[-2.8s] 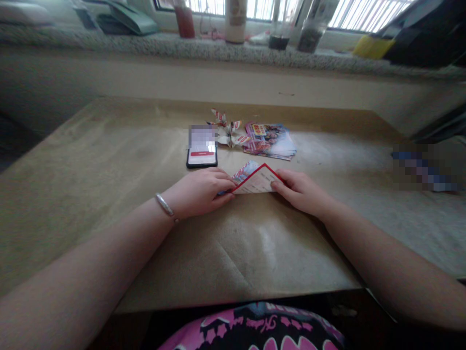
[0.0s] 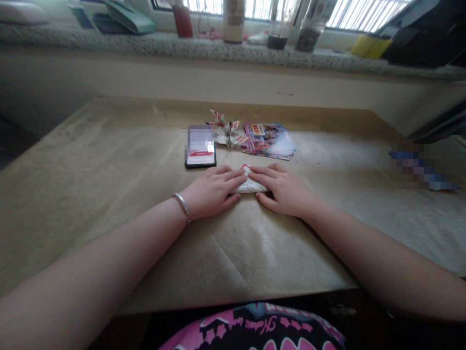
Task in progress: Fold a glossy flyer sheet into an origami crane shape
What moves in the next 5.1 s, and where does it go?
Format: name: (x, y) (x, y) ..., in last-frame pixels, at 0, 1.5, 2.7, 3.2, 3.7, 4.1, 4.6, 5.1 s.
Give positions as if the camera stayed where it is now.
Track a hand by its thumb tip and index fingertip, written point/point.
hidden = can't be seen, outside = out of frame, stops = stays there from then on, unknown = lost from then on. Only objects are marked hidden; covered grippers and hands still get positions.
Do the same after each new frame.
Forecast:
left hand: (240, 196)/(248, 178) (240, 194)/(246, 180) (241, 194)/(247, 179) (242, 195)/(246, 179) (241, 197)/(246, 179) (241, 196)/(246, 178) (241, 197)/(245, 186) (241, 199)/(250, 193)
right hand: (258, 195)/(247, 177) (251, 193)/(244, 171) (252, 192)/(245, 170) (251, 189)/(246, 173) (255, 188)/(248, 186) (254, 192)/(248, 189) stops

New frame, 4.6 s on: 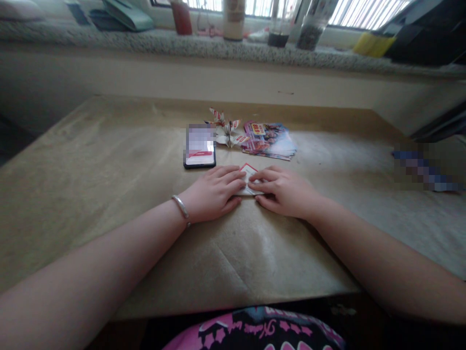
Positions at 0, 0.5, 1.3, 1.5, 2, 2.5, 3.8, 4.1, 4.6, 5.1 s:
left hand: (241, 199)/(246, 187) (241, 201)/(250, 195) (241, 203)/(251, 195) (241, 203)/(252, 195) (241, 202)/(251, 196) (241, 204)/(251, 197) (240, 207)/(249, 200) stops
right hand: (257, 198)/(246, 191) (259, 197)/(246, 191) (260, 197)/(248, 187) (260, 197)/(248, 187) (260, 197)/(249, 187) (261, 195)/(255, 200) (266, 198)/(258, 201) (269, 199)/(259, 201) (271, 199)/(260, 201) (280, 199)/(269, 200)

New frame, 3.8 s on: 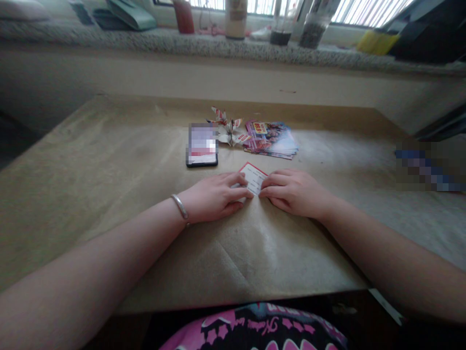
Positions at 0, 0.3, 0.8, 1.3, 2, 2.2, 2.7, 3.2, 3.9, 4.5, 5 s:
right hand: (269, 195)/(260, 199) (271, 196)/(261, 199) (274, 197)/(262, 199) (283, 196)/(271, 198) (294, 195)/(280, 196) (299, 195)/(286, 196) (305, 195)/(292, 197) (309, 193)/(297, 197) (275, 197)/(259, 198) (270, 199)/(256, 197) (269, 200)/(257, 197)

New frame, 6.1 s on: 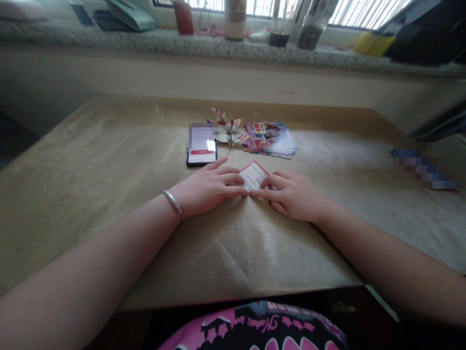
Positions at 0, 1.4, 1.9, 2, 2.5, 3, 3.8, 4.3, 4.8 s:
left hand: (234, 191)/(248, 195) (222, 183)/(237, 187) (218, 183)/(233, 188) (217, 183)/(232, 188) (213, 183)/(228, 189) (210, 182)/(224, 188) (203, 183)/(215, 190) (202, 182)/(208, 189) (231, 191)/(241, 189)

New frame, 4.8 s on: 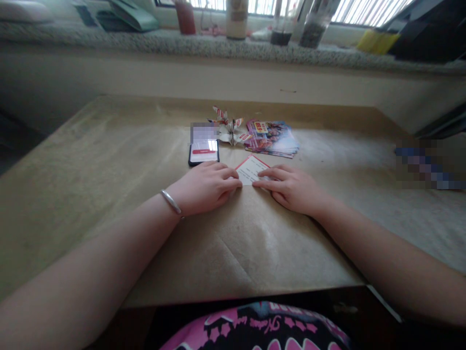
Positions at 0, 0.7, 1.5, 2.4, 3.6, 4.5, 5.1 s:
left hand: (232, 190)/(242, 188) (208, 183)/(216, 191) (231, 184)/(227, 178) (236, 190)/(234, 170) (242, 192)/(246, 179) (241, 198)/(251, 186) (240, 197)/(242, 190)
right hand: (271, 188)/(253, 186) (273, 189)/(255, 187) (273, 178)/(271, 166) (274, 176)/(269, 167) (280, 185)/(270, 184) (269, 194)/(258, 192) (269, 194)/(262, 196)

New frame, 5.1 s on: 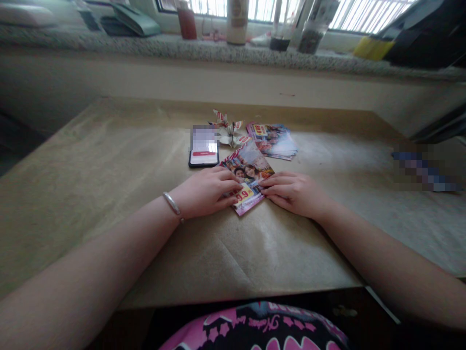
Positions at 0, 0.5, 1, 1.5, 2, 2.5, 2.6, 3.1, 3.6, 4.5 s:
glossy flyer sheet with red-bordered white back: (246, 178) (245, 178) (244, 174) (243, 175) (242, 175) (240, 175) (240, 174) (240, 171) stops
left hand: (239, 199)/(242, 191) (241, 210)/(240, 192) (242, 195)/(236, 195) (235, 188)/(229, 190) (234, 184)/(226, 185) (233, 181)/(223, 182) (232, 179)/(224, 181) (229, 196)/(227, 192) (231, 189)/(230, 189) (230, 189)/(228, 188)
right hand: (268, 196)/(261, 198) (266, 196)/(261, 199) (265, 196)/(259, 199) (267, 191)/(261, 192) (264, 191)/(255, 191) (260, 189)/(251, 188) (260, 189)/(251, 187) (259, 188)/(251, 186) stops

